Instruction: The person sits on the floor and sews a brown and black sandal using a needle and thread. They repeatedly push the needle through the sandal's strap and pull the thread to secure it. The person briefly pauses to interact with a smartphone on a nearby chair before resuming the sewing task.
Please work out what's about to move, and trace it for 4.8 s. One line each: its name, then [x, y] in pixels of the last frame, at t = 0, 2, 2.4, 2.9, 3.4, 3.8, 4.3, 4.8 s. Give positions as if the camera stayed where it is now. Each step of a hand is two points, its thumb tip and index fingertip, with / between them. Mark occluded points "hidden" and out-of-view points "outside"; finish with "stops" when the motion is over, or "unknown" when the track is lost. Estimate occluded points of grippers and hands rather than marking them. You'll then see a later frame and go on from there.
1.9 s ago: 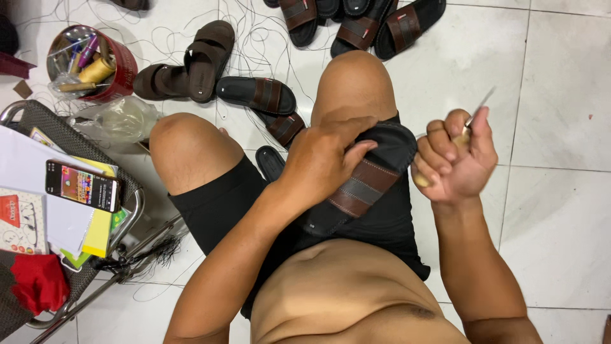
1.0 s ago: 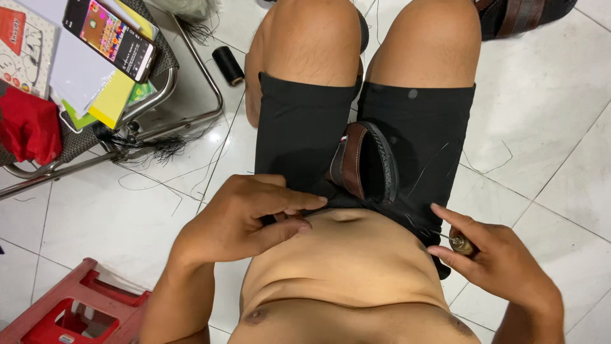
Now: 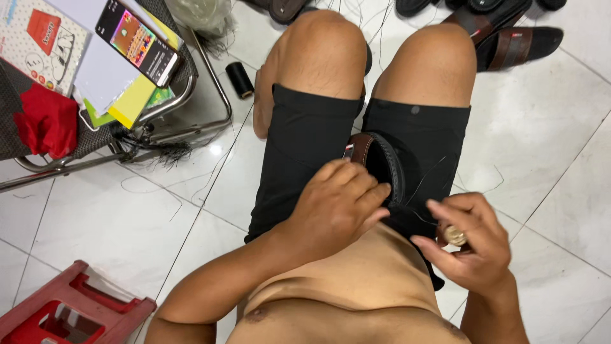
brown and black sandal: [376, 170] [372, 171] [372, 171] [383, 169] [379, 173] [379, 173] [386, 188] [401, 192]
wooden-handled sewing awl: [453, 235] hidden [435, 223] [437, 218] [479, 254] [428, 221] [428, 223] [445, 219]
black sewing thread: [416, 191] [313, 172] [420, 187] [413, 195] [415, 229] [313, 206] [335, 202] hidden
left hand: [389, 212]/[385, 190] [297, 164]/[297, 149] [377, 238]/[377, 234] [394, 210]/[370, 193] [358, 233]/[351, 225] [164, 156]/[159, 160] [395, 189]/[410, 173] [419, 196]/[420, 179]
right hand: [417, 236]/[435, 205] [575, 186]/[579, 172] [407, 218]/[406, 207] [406, 215]/[403, 218] [472, 262]/[441, 234] [434, 237]/[415, 207] [436, 236]/[411, 208] [448, 232]/[426, 204]

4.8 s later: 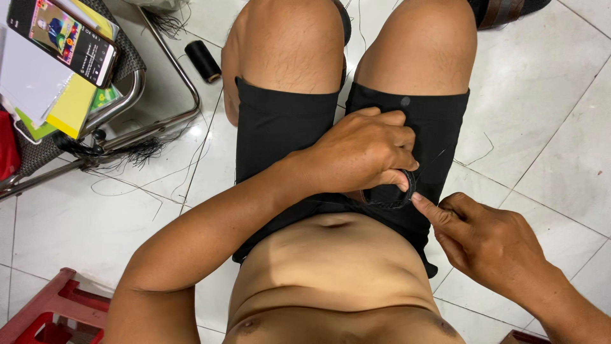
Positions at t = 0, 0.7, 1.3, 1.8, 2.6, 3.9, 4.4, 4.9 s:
brown and black sandal: [390, 187] [381, 162] [368, 172] [361, 169] stops
wooden-handled sewing awl: [437, 212] [434, 201] [422, 214] [447, 227] [453, 245] [401, 258] hidden hidden
black sewing thread: hidden hidden [385, 220] [391, 215] [391, 220] [364, 238] [384, 199] [293, 176]
left hand: [409, 192]/[410, 171] [405, 207]/[388, 198] [384, 224]/[389, 221] [380, 225]/[374, 199] [362, 227]/[368, 216] [349, 291]/[368, 275] [377, 219]/[373, 213] [251, 191]/[237, 172]
right hand: [441, 224]/[416, 199] [427, 206]/[425, 195] [420, 222]/[410, 205] [446, 241]/[418, 211] [422, 250]/[440, 236] [376, 254]/[379, 249] unknown

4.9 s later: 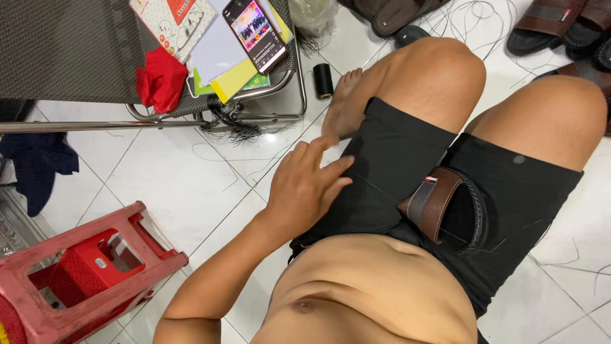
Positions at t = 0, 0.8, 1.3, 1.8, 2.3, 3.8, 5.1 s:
brown and black sandal: [446, 208] [451, 209] [448, 212] [444, 209] [454, 223] [447, 215] [447, 209]
wooden-handled sewing awl: hidden [507, 284] [482, 286] [505, 285] [487, 286] [485, 277] [492, 283]
black sewing thread: [382, 193] [461, 257] [445, 267] [350, 202] [422, 247] [448, 263] [457, 251]
left hand: [357, 185]/[356, 165] [452, 249]/[448, 228] [448, 263]/[420, 238] [293, 161]/[276, 166] [442, 231]/[467, 217] [432, 264]/[423, 265] [449, 270]/[461, 242]
right hand: [595, 255]/[604, 251] [474, 267]/[471, 264] [456, 273]/[452, 277] [513, 310]/[505, 269] [494, 303]/[469, 264] [480, 288]/[482, 263] [486, 290]/[493, 252]

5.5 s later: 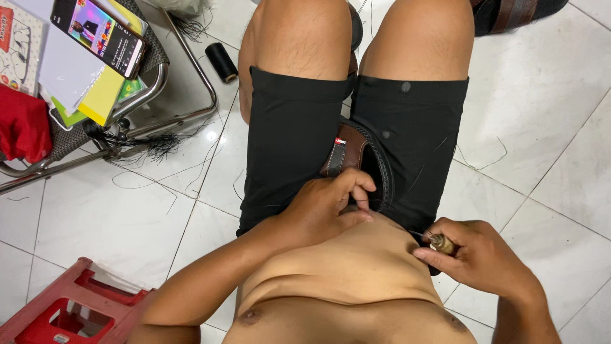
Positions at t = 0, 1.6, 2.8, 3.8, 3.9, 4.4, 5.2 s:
brown and black sandal: [359, 161] [355, 169] [363, 160] [373, 181] [376, 182] [379, 185] [386, 183]
wooden-handled sewing awl: [437, 241] [568, 213] [436, 207] [421, 212] [422, 213] [427, 211] [445, 210]
black sewing thread: [393, 219] [306, 185] [379, 216] [355, 191] stops
left hand: [367, 219]/[370, 190] [268, 172]/[262, 168] [382, 227]/[373, 196] [381, 183]/[391, 167] [388, 184]/[396, 168] [394, 184]/[400, 168] [410, 178]/[401, 167]
right hand: [417, 256]/[428, 248] [596, 172]/[589, 179] [404, 209]/[401, 207] [432, 225]/[401, 199] [434, 226]/[401, 199] [439, 223]/[405, 200] [444, 226]/[413, 194]

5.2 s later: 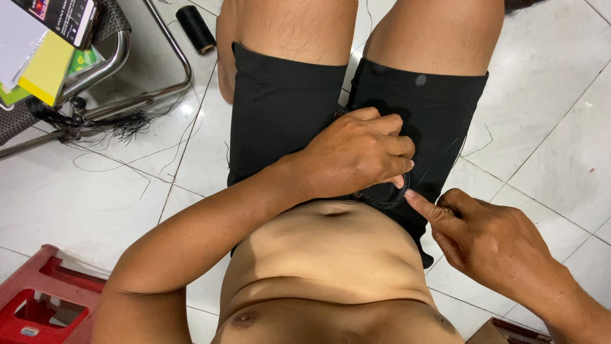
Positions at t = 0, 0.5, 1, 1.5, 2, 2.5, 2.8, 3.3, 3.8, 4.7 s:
brown and black sandal: [386, 183] [375, 167] [363, 161] [364, 164] [362, 162] [362, 159] [360, 159] [353, 162] [356, 176] [356, 176]
wooden-handled sewing awl: [443, 210] [425, 206] [405, 222] [407, 217] [404, 225] [406, 221] [434, 224] [429, 244] [438, 249] hidden
black sewing thread: [380, 204] hidden hidden hidden [387, 245] [376, 212] [394, 210] [388, 227] [371, 220] [307, 188]
left hand: [410, 177]/[401, 165] [405, 172]/[391, 178] [370, 203]/[356, 221] [367, 209]/[361, 211] [374, 240]/[376, 241] [373, 217]/[363, 203] [374, 229]/[368, 199] [364, 229]/[361, 197] [330, 210]/[332, 212] [256, 180]/[248, 190]
right hand: [439, 225]/[411, 193] [421, 217]/[409, 196] [404, 229]/[400, 208] [409, 228]/[396, 202] [408, 227]/[395, 204] [413, 235]/[395, 208] [437, 238]/[423, 208] [411, 257]/[415, 235] [402, 240]/[406, 238] unknown

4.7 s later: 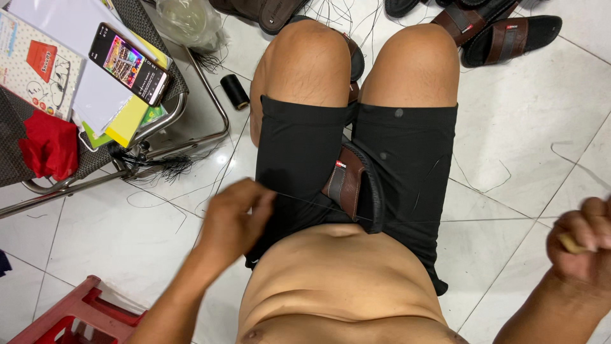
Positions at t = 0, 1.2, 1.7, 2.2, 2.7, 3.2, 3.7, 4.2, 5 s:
brown and black sandal: [355, 186] [365, 175] [362, 181] [377, 192] [384, 190] [369, 176] [369, 177] [362, 177] [361, 179]
wooden-handled sewing awl: hidden [425, 239] [422, 228] [428, 228] [430, 223] [422, 224] [423, 227] [449, 241] [463, 249]
black sewing thread: [320, 203] [384, 232] [311, 198] [370, 218] [376, 216] [381, 214] [386, 212] [397, 224] [387, 221]
left hand: [277, 196]/[270, 203] [384, 244]/[376, 211] [247, 162]/[230, 158] [392, 200]/[396, 190] [410, 190]/[396, 192] [384, 212]/[378, 223] [386, 214]/[388, 211] [388, 235]/[381, 210] [366, 235]/[369, 215]

